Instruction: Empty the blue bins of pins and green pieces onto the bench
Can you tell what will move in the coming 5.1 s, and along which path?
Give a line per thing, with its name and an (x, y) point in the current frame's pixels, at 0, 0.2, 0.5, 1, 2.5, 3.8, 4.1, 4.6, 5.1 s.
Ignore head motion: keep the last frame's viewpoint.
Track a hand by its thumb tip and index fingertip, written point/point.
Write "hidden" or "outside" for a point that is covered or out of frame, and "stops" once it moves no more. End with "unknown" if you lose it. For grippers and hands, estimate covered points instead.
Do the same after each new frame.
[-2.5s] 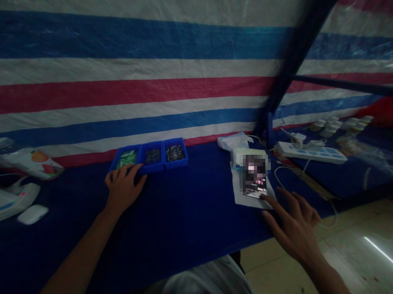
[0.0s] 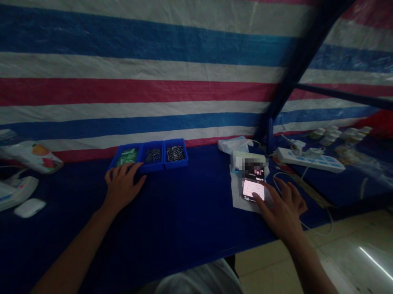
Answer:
blue plastic bin: (153, 155) (153, 155) (153, 155) (153, 155) (153, 155) (153, 155) (153, 155) (145, 157) (162, 167)
bunch of thin dark pins: (153, 155) (153, 155) (153, 155) (153, 155) (153, 155) (153, 155) (153, 155) (144, 153) (160, 171)
left hand: (143, 174)/(141, 164) (143, 174)/(141, 163) (143, 174)/(141, 163) (143, 174)/(140, 163) (143, 174)/(141, 163) (143, 174)/(141, 163) (144, 171)/(143, 167) (134, 181)/(136, 181) (146, 203)/(139, 182)
right hand: (256, 195)/(259, 184) (255, 195)/(259, 184) (256, 196)/(258, 185) (253, 197)/(257, 185) (250, 192)/(263, 178) (251, 208)/(252, 196) (215, 194)/(212, 182) (170, 168)/(170, 165) (168, 169)/(172, 164)

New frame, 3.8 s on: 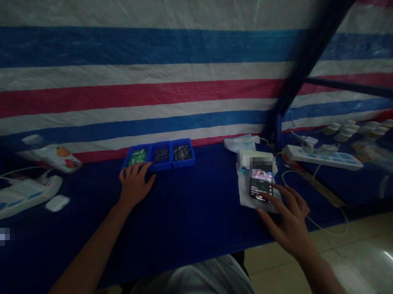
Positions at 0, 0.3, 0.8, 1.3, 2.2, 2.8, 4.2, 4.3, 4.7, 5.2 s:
blue plastic bin: (161, 155) (161, 155) (155, 157) (170, 166) (160, 174) (159, 179) (159, 179) (160, 176) (166, 159) (159, 153)
bunch of thin dark pins: (161, 154) (161, 154) (153, 153) (168, 169) (159, 184) (157, 189) (159, 196) stops
left hand: (152, 172)/(151, 162) (153, 169)/(152, 166) (145, 179)/(147, 179) (156, 200)/(150, 180) (167, 197)/(141, 170) (165, 197)/(149, 174) (164, 197)/(155, 179) (164, 197)/(153, 177) (159, 182)/(157, 173) (159, 164)/(154, 162)
right hand: (258, 206)/(259, 193) (222, 191)/(219, 180) (178, 167)/(178, 164) (176, 168)/(179, 162) (167, 187)/(170, 167) (169, 190)/(169, 167) (174, 186)/(169, 167) (174, 184)/(170, 164) (177, 164)/(179, 150) (186, 164)/(186, 159)

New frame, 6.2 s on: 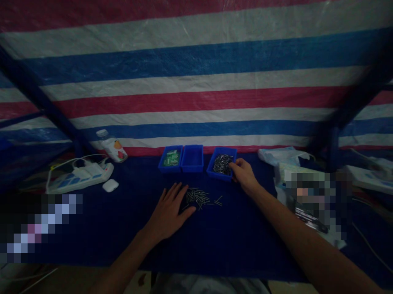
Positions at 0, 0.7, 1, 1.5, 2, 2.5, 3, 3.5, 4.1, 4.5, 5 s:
blue plastic bin: (222, 163) (221, 163) (220, 163) (218, 163) (217, 163) (215, 162) (212, 162) (211, 161) stops
bunch of silver pins: (222, 164) (221, 163) (218, 168) (216, 169) (215, 172) (214, 175) (212, 178) (210, 183) (209, 188) (206, 195) (206, 195)
left hand: (192, 206)/(189, 186) (192, 172)/(193, 169) (187, 168)/(188, 165) stops
right hand: (227, 160)/(228, 164) (226, 167)/(233, 171) (224, 169)/(231, 173) (223, 171)/(230, 176) (220, 172)/(228, 178) (220, 172)/(228, 179) (218, 173)/(225, 180) (217, 174)/(224, 180) (215, 178)/(221, 183) (215, 178)/(220, 183) (218, 176)/(223, 181)

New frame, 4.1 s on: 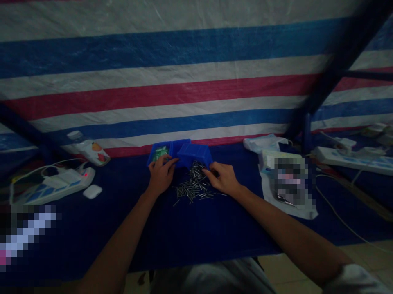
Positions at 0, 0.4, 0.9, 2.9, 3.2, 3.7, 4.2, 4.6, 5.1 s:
blue plastic bin: (195, 156) (194, 156) (195, 156) (203, 151) stops
bunch of silver pins: (198, 181) (196, 189) (196, 189) (196, 189) (196, 189) (196, 189) (196, 189) (193, 190) (188, 188)
left hand: (173, 164)/(178, 160) (173, 165)/(178, 160) (173, 165)/(178, 160) (174, 163)/(177, 159) (174, 162)/(177, 158) (159, 160)/(162, 158) (178, 200)/(175, 179) (189, 184)/(186, 170) (187, 177)/(184, 168)

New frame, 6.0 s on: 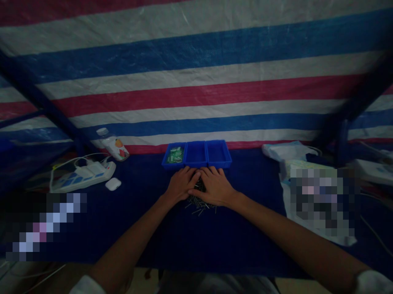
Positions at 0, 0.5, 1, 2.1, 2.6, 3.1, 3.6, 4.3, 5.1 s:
bunch of silver pins: (200, 194) (200, 194) (219, 192) stops
left hand: (198, 173)/(199, 174) (197, 171)/(197, 178) (201, 173)/(199, 173) (213, 181)/(208, 171) (219, 181)/(212, 170) (217, 184)/(214, 172) (214, 188)/(212, 176) stops
right hand: (189, 189)/(196, 174) (186, 190)/(195, 177) (272, 224)/(265, 208) (333, 243)/(330, 226) (332, 240)/(332, 222) (319, 211)/(326, 194) (321, 237)/(317, 218) (316, 225)/(315, 207) (320, 225)/(323, 214)

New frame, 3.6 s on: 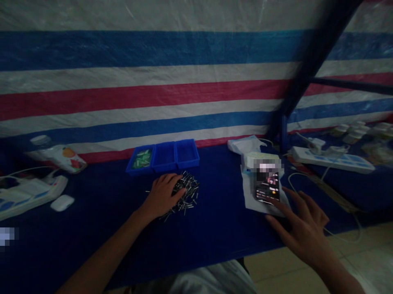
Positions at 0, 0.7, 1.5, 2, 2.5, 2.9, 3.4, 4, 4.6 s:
left hand: (183, 188)/(183, 177) (184, 187)/(183, 176) (183, 187)/(183, 177) (183, 187)/(183, 176) (183, 187)/(183, 176) (183, 187)/(182, 176) (182, 187)/(181, 180) (182, 188)/(180, 183) (182, 188)/(179, 184)
right hand: (270, 215)/(267, 199) (266, 205)/(266, 191) (268, 205)/(271, 195) (257, 200)/(261, 184) (260, 199)/(268, 186) (266, 202)/(274, 187) (258, 203)/(262, 189) (260, 199)/(265, 188) (269, 197)/(274, 187)

